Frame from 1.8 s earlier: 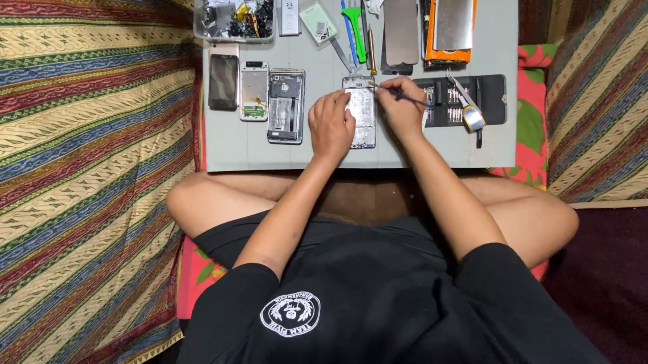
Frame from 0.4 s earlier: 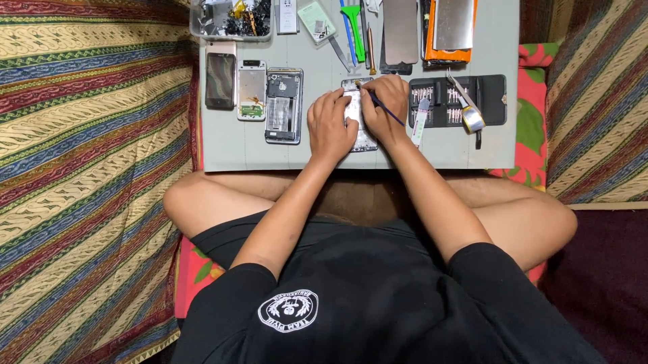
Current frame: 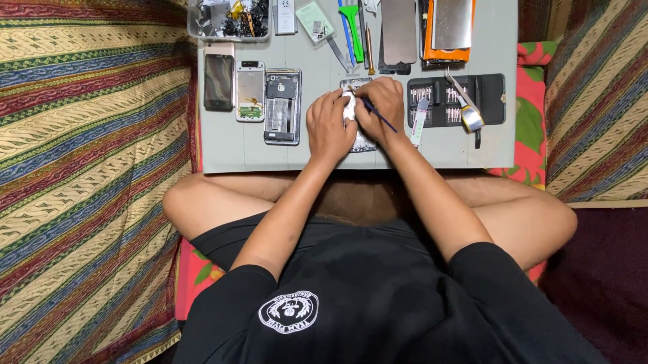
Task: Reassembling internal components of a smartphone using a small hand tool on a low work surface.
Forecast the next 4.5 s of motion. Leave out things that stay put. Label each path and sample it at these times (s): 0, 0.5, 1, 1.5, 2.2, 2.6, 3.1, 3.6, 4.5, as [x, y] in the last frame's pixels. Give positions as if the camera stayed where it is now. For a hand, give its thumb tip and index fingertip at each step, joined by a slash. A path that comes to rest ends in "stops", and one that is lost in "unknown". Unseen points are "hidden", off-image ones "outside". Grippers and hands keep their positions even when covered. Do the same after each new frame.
thin purple-handled brush: [373, 109] [381, 93] [369, 95] [371, 91] [378, 90] [384, 87] [380, 86] [373, 89] [380, 85]
right hand: [357, 96]/[355, 94] [362, 84]/[359, 78] [358, 87]/[356, 83] [357, 88]/[356, 86] [362, 86]/[361, 84] [366, 84]/[362, 86] [365, 83]/[363, 82] [358, 86]/[356, 83] [368, 80]/[367, 76]

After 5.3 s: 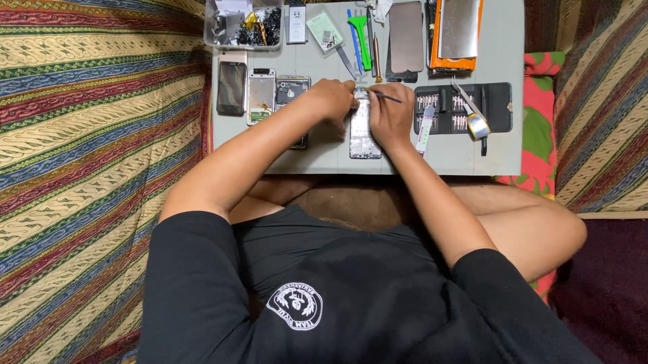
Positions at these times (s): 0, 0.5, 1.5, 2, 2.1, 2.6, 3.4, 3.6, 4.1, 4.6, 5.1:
thin purple-handled brush: [382, 95] [397, 90] [392, 90] [380, 92] [394, 89] [387, 91] [394, 88] [401, 89] stops
left hand: [341, 131]/[346, 103] [341, 131]/[347, 105] [339, 127]/[350, 107] [339, 127]/[348, 105] [339, 128]/[348, 105] [339, 126]/[345, 103] [337, 123]/[344, 104] [339, 121]/[346, 106] [345, 117]/[358, 87] [343, 105]/[357, 97] [345, 101]/[359, 95]
right hand: [369, 91]/[369, 88] [384, 87]/[380, 91] [382, 86]/[379, 90] [371, 90]/[371, 91] [384, 86]/[381, 91] [378, 88]/[377, 87] [382, 86]/[380, 90] [386, 85]/[382, 90] [390, 82]/[386, 87] [388, 85]/[384, 92] [385, 86]/[382, 92]

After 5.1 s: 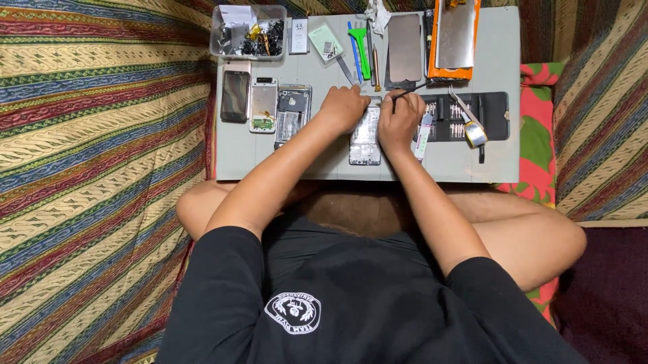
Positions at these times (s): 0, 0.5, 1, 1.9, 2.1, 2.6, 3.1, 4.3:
thin purple-handled brush: [404, 93] [402, 96] [397, 96] [396, 102] [394, 102] [388, 105] [382, 108] [378, 110]
left hand: [349, 107]/[363, 102] [353, 105]/[363, 102] [353, 106]/[363, 103] [354, 106]/[360, 106] [353, 108]/[360, 105] [351, 109]/[358, 106] [347, 115]/[355, 108] [347, 132]/[355, 113]
right hand: [388, 93]/[385, 100] [387, 93]/[384, 97] [383, 95]/[380, 98] [376, 98]/[375, 99] [378, 98]/[376, 99] [373, 99]/[372, 98] [368, 103]/[366, 99] [363, 105]/[361, 100]

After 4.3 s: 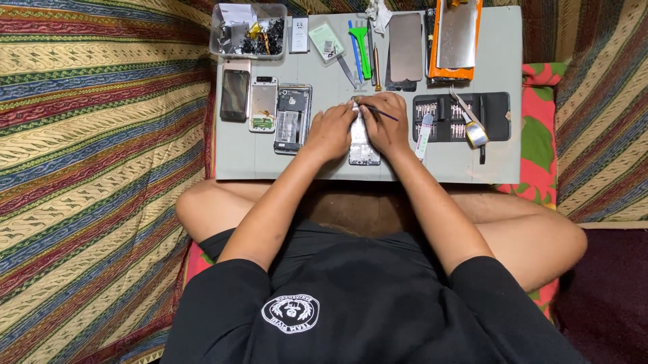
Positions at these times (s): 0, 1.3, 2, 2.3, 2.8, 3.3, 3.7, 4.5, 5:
thin purple-handled brush: [377, 110] [379, 110] [393, 160] [385, 171] [409, 139] [425, 130] [422, 130] [425, 102] [418, 116]
silver smartphone inner frame: [364, 130] [365, 131] [365, 129] [366, 130] [364, 96] [375, 73] [376, 75] [363, 110] [361, 119]
left hand: [346, 132]/[354, 113] [349, 154]/[355, 115] [351, 154]/[348, 122] [356, 139]/[339, 125] [353, 118]/[353, 106] [359, 103]/[361, 87] [365, 110]/[363, 89] [356, 131]/[354, 119] [352, 143]/[344, 131]
right hand: [361, 105]/[360, 100] [366, 101]/[363, 98] [374, 153]/[382, 141] [369, 162]/[378, 151] [384, 134]/[393, 123] [397, 114]/[394, 112] [393, 114]/[392, 118] [405, 106]/[401, 101] [401, 111]/[396, 108]

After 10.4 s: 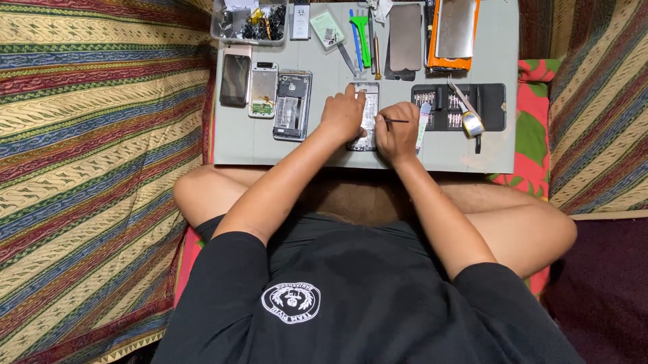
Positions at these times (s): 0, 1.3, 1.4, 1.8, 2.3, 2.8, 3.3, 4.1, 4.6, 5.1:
thin purple-handled brush: [392, 120] [382, 127] [380, 130] [377, 130] [380, 129] [380, 127] [377, 129] [380, 128] [374, 133] [376, 127]
right hand: [378, 113]/[379, 118] [375, 112]/[373, 104] [371, 115]/[369, 109] [367, 114]/[367, 110] [370, 113]/[369, 109] [370, 110]/[368, 106] [365, 111]/[364, 109] [370, 111]/[368, 108] [363, 121]/[360, 113] [362, 115]/[363, 109]

